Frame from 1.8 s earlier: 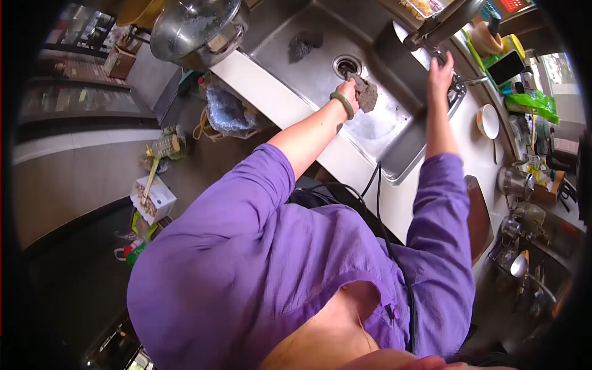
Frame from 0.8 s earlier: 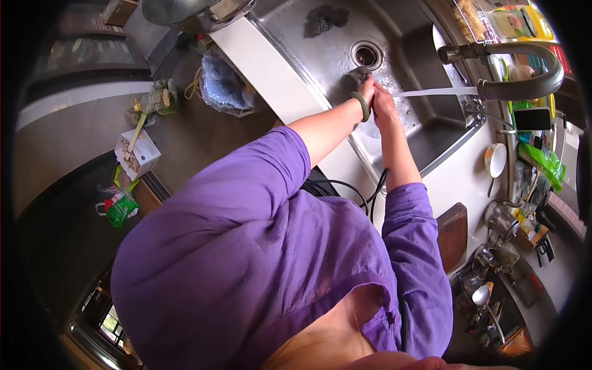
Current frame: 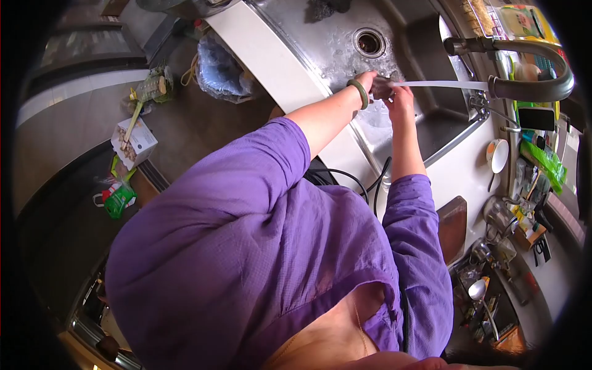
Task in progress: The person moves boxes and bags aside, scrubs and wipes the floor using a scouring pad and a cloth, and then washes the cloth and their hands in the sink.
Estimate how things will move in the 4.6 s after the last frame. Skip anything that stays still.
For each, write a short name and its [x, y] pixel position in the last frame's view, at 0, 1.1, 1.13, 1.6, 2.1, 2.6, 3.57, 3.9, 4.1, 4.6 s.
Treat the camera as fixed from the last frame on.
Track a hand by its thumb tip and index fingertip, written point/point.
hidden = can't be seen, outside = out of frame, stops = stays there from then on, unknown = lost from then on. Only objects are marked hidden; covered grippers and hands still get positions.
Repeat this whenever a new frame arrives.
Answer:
gray-brown cloth: [382, 88] [401, 71] [401, 66] [400, 79] [392, 78] [384, 77] [375, 75] [374, 75] [381, 77] [395, 81]
left hand: [370, 70]/[377, 74] [400, 81]/[395, 77] [401, 78]/[395, 76] [397, 74]/[393, 69] [400, 78]/[399, 60] [360, 49]/[360, 46] [367, 65]/[369, 65] [364, 59]/[375, 66] [367, 58]/[378, 64] [362, 73]/[364, 70]
right hand: [391, 83]/[391, 80] [399, 66]/[382, 59] [399, 68]/[382, 60] [411, 69]/[397, 63] [399, 67]/[383, 65] [387, 74]/[390, 64] [388, 84]/[391, 75] [378, 76]/[375, 76] [389, 76]/[390, 76] [411, 80]/[414, 73]

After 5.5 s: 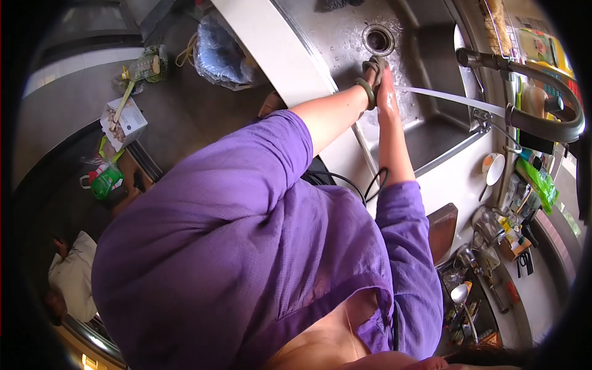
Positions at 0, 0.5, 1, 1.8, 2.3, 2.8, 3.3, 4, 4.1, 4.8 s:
gray-brown cloth: [376, 68] [389, 91] [392, 86] hidden hidden hidden hidden hidden hidden [393, 88]
left hand: [384, 59]/[393, 70] [396, 73]/[405, 84] [368, 63]/[364, 64] [412, 99]/[415, 85] [389, 54]/[388, 64] [389, 107]/[417, 94] [387, 89]/[388, 79] [383, 106]/[407, 85] [396, 97]/[406, 87] [390, 86]/[399, 77]
right hand: [386, 67]/[383, 64] [401, 82]/[400, 85] [415, 88]/[410, 85] [413, 79]/[407, 66] [395, 69]/[382, 70] [411, 87]/[397, 81] [384, 77]/[388, 83] [406, 86]/[403, 80] [402, 84]/[399, 79] [405, 90]/[420, 79]

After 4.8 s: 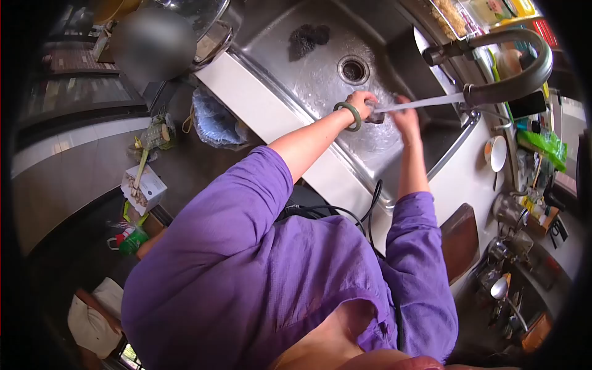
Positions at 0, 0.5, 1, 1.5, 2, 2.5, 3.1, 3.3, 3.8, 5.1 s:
gray-brown cloth: [374, 113] [369, 111] [387, 125] [388, 125] [391, 128] [384, 119] [386, 102] [386, 96] [371, 101] [316, 87]
left hand: [371, 112]/[376, 100] [363, 110]/[371, 100] [374, 123]/[391, 95] [383, 121]/[383, 118] [376, 141]/[386, 119] [380, 114]/[377, 111] [382, 129]/[384, 119] [382, 101]/[381, 98] [362, 91]/[368, 80] [333, 90]/[348, 80]
right hand: [387, 110]/[399, 95] [454, 73]/[454, 76] [394, 119]/[384, 115] [393, 113]/[389, 121] [403, 116]/[386, 126] [390, 103]/[386, 112] [390, 90]/[395, 100] [395, 81]/[398, 90] [387, 106]/[382, 102] [383, 72]/[377, 60]

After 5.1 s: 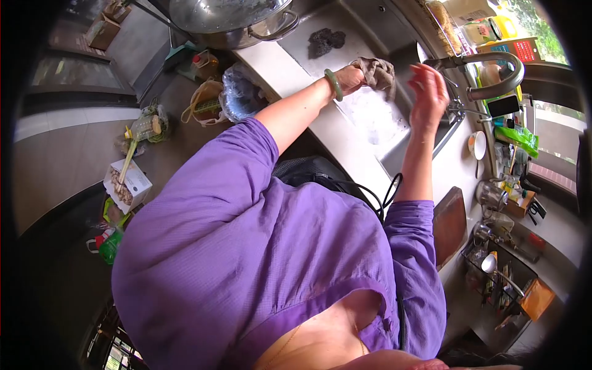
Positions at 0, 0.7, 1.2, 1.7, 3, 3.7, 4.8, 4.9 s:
gray-brown cloth: [377, 75] [390, 99] [380, 109] [394, 92] [331, 161] [331, 161] hidden hidden
left hand: [380, 81]/[391, 76] [400, 129]/[403, 122] [383, 69]/[408, 87] [366, 62]/[364, 58] [191, 179]/[231, 134] [125, 204]/[147, 169] [108, 129]/[131, 109] [106, 126]/[130, 106]
right hand: [425, 72]/[420, 65] [393, 109]/[389, 99] [403, 96]/[397, 84] [389, 68]/[376, 63] [280, 156]/[282, 139] [168, 169]/[169, 165] [131, 118]/[132, 114] [130, 118]/[130, 114]

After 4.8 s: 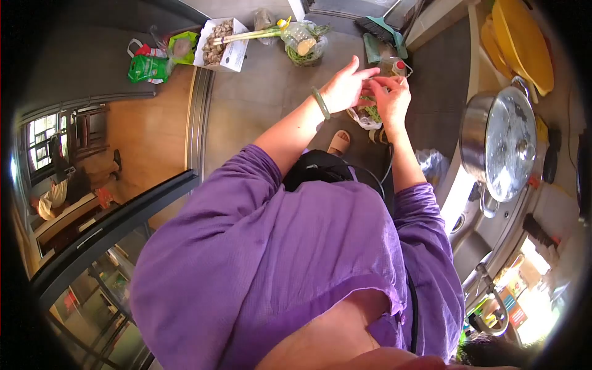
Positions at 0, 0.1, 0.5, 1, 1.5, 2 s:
left hand: [354, 56]/[381, 73] [353, 48]/[381, 66] [352, 31]/[375, 50] [289, 31]/[314, 37] [261, 80]/[262, 77] [219, 111]/[219, 107]
right hand: [375, 82]/[379, 80] [371, 76]/[375, 74] [367, 48]/[371, 51] [423, 44]/[427, 44] [393, 39]/[398, 30] [371, 110]/[375, 108]

